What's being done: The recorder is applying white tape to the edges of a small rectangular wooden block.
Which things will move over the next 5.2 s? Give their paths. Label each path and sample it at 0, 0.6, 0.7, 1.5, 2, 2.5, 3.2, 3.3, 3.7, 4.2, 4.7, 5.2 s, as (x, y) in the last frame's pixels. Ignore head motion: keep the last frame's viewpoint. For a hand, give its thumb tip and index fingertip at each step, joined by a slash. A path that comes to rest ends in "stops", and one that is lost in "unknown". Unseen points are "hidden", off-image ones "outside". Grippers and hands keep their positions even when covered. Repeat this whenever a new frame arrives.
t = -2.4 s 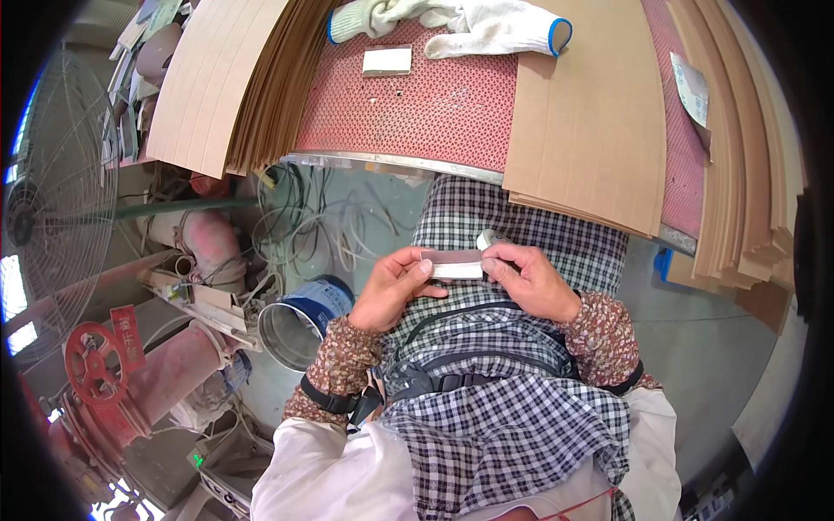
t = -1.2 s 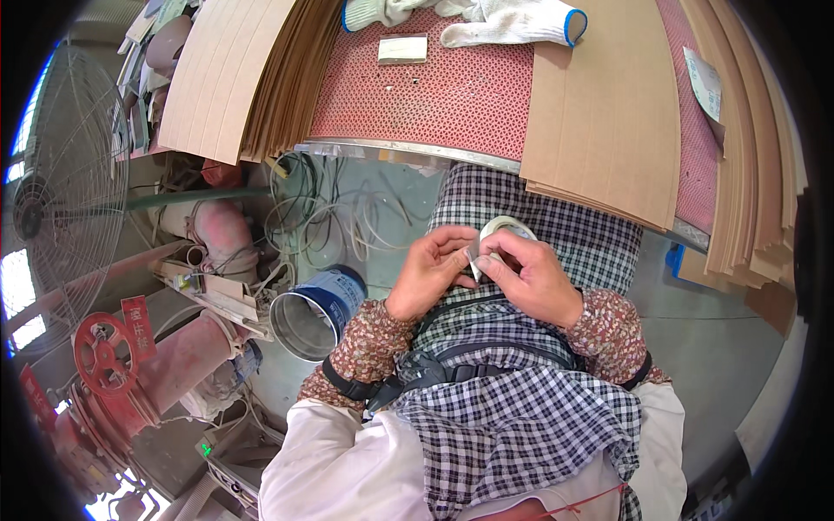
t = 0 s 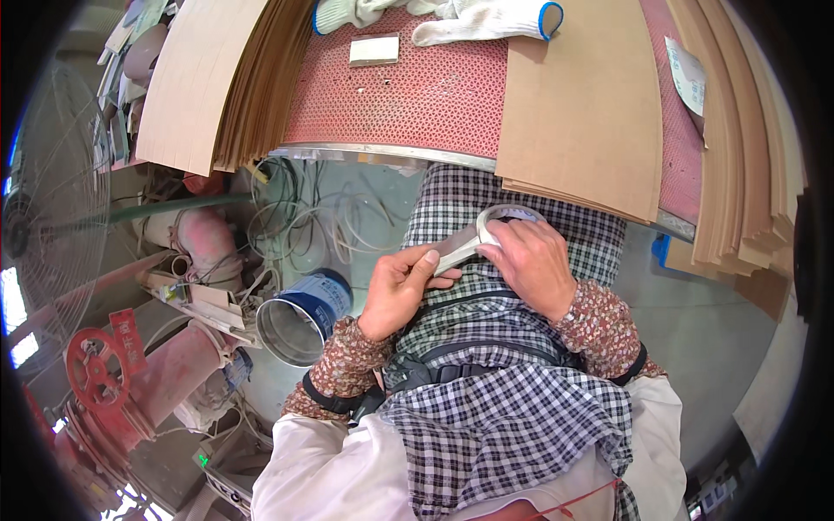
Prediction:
small tape-wrapped rectangular block: (455, 249) (459, 256) (460, 256) (458, 259) (461, 268) (454, 254) (447, 248) (446, 251) (447, 252) (445, 258) (454, 256) (447, 260)
roll of white tape: (509, 229) (511, 234) (511, 236) (497, 243) (485, 256) (481, 255) (498, 255) (498, 255) (500, 256) (484, 255) (481, 266) (479, 263)
left hand: (434, 252)/(450, 247) (438, 256)/(456, 255) (439, 257)/(456, 256) (436, 253)/(451, 258) (447, 253)/(454, 255) (455, 263)/(457, 257) (427, 253)/(437, 255) (425, 253)/(438, 252) (422, 253)/(441, 248) (417, 238)/(443, 245) (445, 245)/(456, 232) (442, 271)/(447, 242)
right hand: (483, 247)/(495, 232) (486, 244)/(489, 237) (488, 244)/(489, 236) (494, 262)/(484, 249) (481, 278)/(472, 254) (464, 261)/(467, 248) (481, 253)/(482, 245) (480, 254)/(482, 245) (480, 251)/(480, 243) (475, 271)/(471, 257) (463, 274)/(466, 264) (457, 268)/(462, 257)

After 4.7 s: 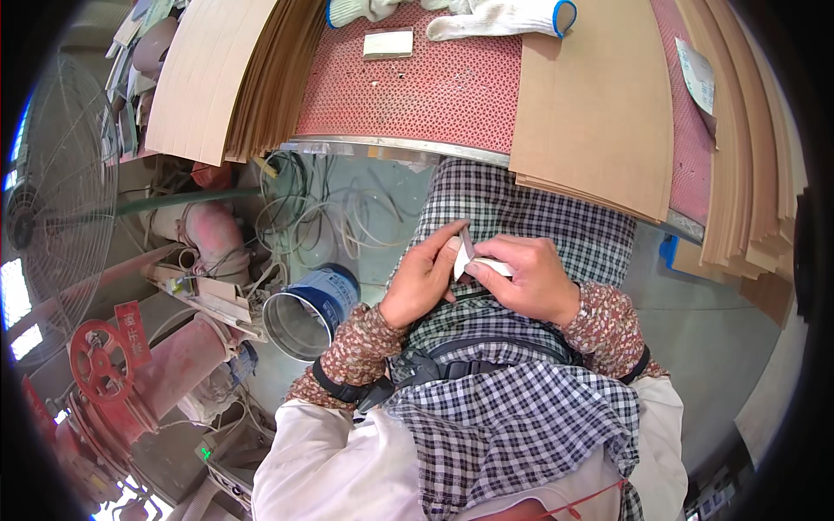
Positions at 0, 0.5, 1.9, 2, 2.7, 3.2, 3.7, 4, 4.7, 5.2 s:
roll of white tape: (491, 262) (489, 259) (518, 248) (518, 247) (522, 256) (508, 266) (500, 255) (489, 256) (493, 254) (507, 249)
left hand: (456, 241)/(466, 228) (452, 267)/(458, 237) (440, 260)/(457, 239) (439, 259)/(457, 238) (445, 253)/(464, 252) (440, 242)/(458, 254) (467, 254)/(455, 223) (469, 271)/(462, 244) (435, 245)/(456, 245) (418, 242)/(455, 241)
right hand: (474, 270)/(477, 260) (468, 263)/(473, 252) (495, 249)/(491, 240) (495, 249)/(490, 241) (500, 259)/(496, 253) (494, 276)/(489, 264) (492, 257)/(486, 246) (473, 260)/(477, 244) (476, 255)/(485, 245) (489, 244)/(486, 236)

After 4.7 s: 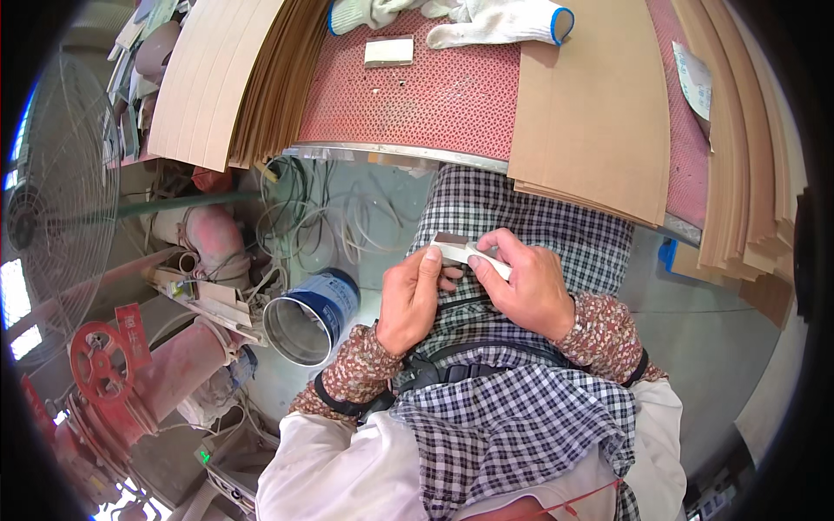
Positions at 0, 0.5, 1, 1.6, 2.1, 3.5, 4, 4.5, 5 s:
small tape-wrapped rectangular block: (451, 246) (451, 248) (450, 256) (454, 266) (463, 259) (451, 253) (449, 248) stops
left hand: (436, 249)/(456, 250) (419, 247)/(455, 246) (436, 252)/(452, 248) (442, 250)/(457, 260) (465, 248)/(457, 227) (446, 257)/(452, 238) (440, 250)/(444, 240) (429, 247)/(435, 238) (423, 244)/(431, 233)
right hand: (476, 260)/(484, 249) (489, 248)/(486, 240) (488, 259)/(483, 250) (487, 271)/(484, 265) (483, 270)/(480, 260) (468, 256)/(495, 261) (466, 256)/(491, 264) (473, 252)/(488, 247) (479, 243)/(479, 231)

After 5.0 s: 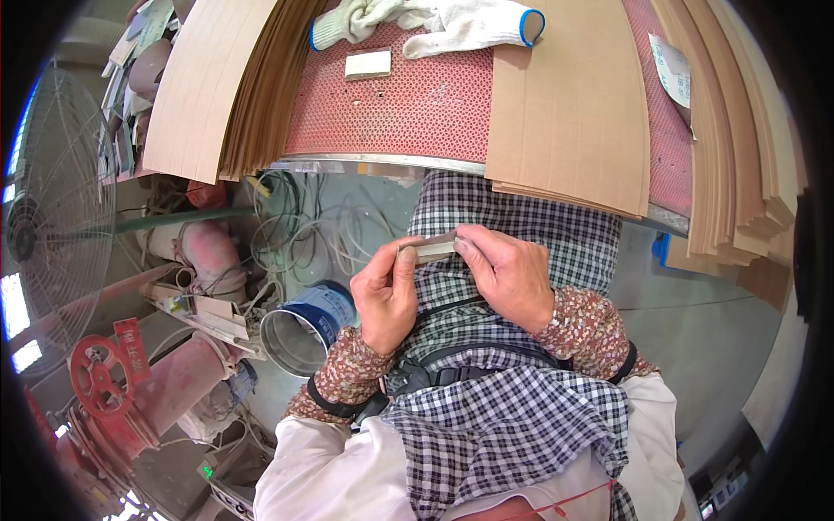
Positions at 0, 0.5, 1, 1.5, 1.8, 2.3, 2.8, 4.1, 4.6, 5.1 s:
small tape-wrapped rectangular block: (431, 247) (429, 252) (435, 260) (442, 264) (441, 259) (438, 268) (457, 260) (440, 246) (440, 250) (440, 254)
left hand: (408, 249)/(416, 238) (406, 247)/(422, 240) (409, 245)/(429, 246) (413, 249)/(429, 246) (409, 240)/(426, 241) (421, 249)/(432, 249) (453, 259)/(447, 228) (417, 248)/(433, 236) (416, 249)/(437, 240) (425, 253)/(438, 244)
right hand: (463, 245)/(463, 234) (468, 247)/(464, 240) (470, 256)/(466, 251) (476, 259)/(473, 255) (475, 257)/(472, 253) (468, 272)/(460, 261) (471, 264)/(471, 255) (472, 249)/(474, 249) stops

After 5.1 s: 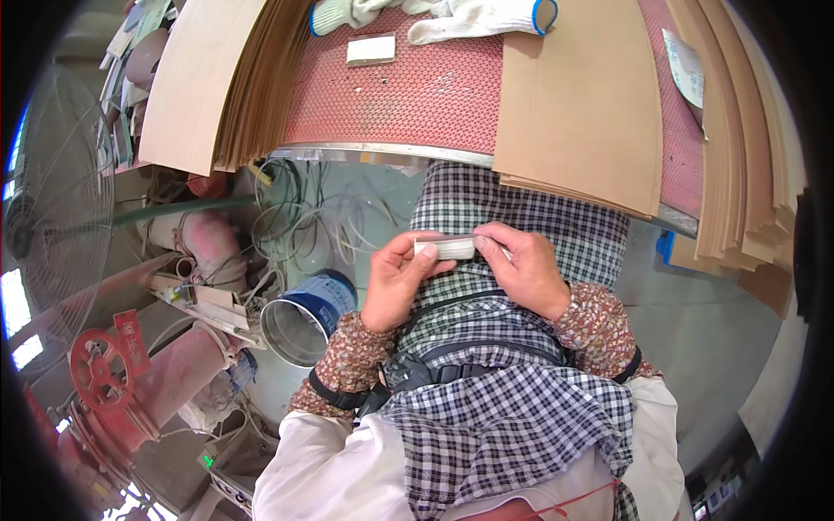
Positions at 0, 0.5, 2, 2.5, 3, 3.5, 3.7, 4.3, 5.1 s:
roll of white tape: (498, 247) (488, 252) (479, 245) (500, 237) (500, 241) (494, 247) (492, 248) (495, 249) (491, 256)
left hand: (429, 246)/(443, 237) (432, 246)/(440, 248) (445, 253)/(446, 231) (429, 245)/(438, 237) (427, 243)/(440, 243) (430, 245)/(447, 241) (431, 245)/(443, 237) (420, 248)/(435, 241) (444, 261)/(444, 252)
right hand: (480, 240)/(477, 240) (477, 255)/(474, 255) (466, 264)/(469, 253) (467, 249)/(477, 240) (469, 244)/(485, 232) (472, 243)/(474, 242) (473, 244)/(475, 238) (475, 245)/(475, 233) (477, 265)/(476, 257)

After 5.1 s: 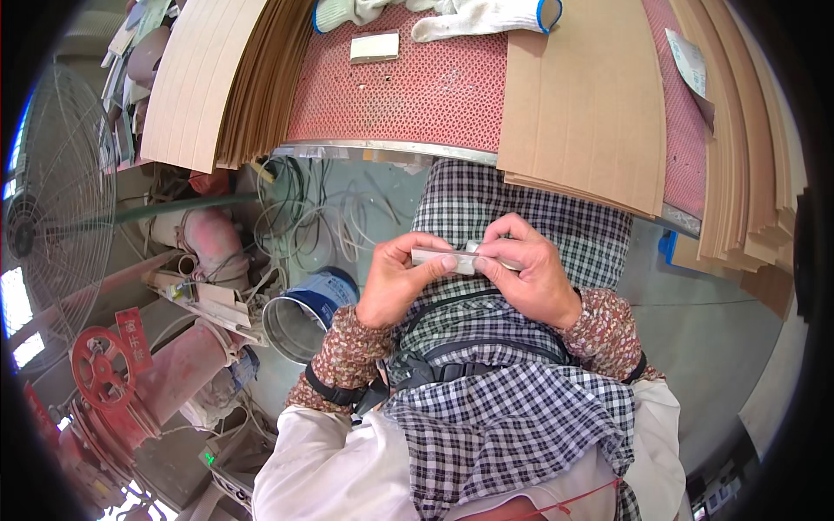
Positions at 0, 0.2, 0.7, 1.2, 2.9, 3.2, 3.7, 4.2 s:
left hand: (446, 259)/(447, 250) (444, 260)/(446, 254) (436, 247)/(455, 244) (464, 266)/(453, 211) (431, 254)/(449, 239) (434, 258)/(440, 246) stops

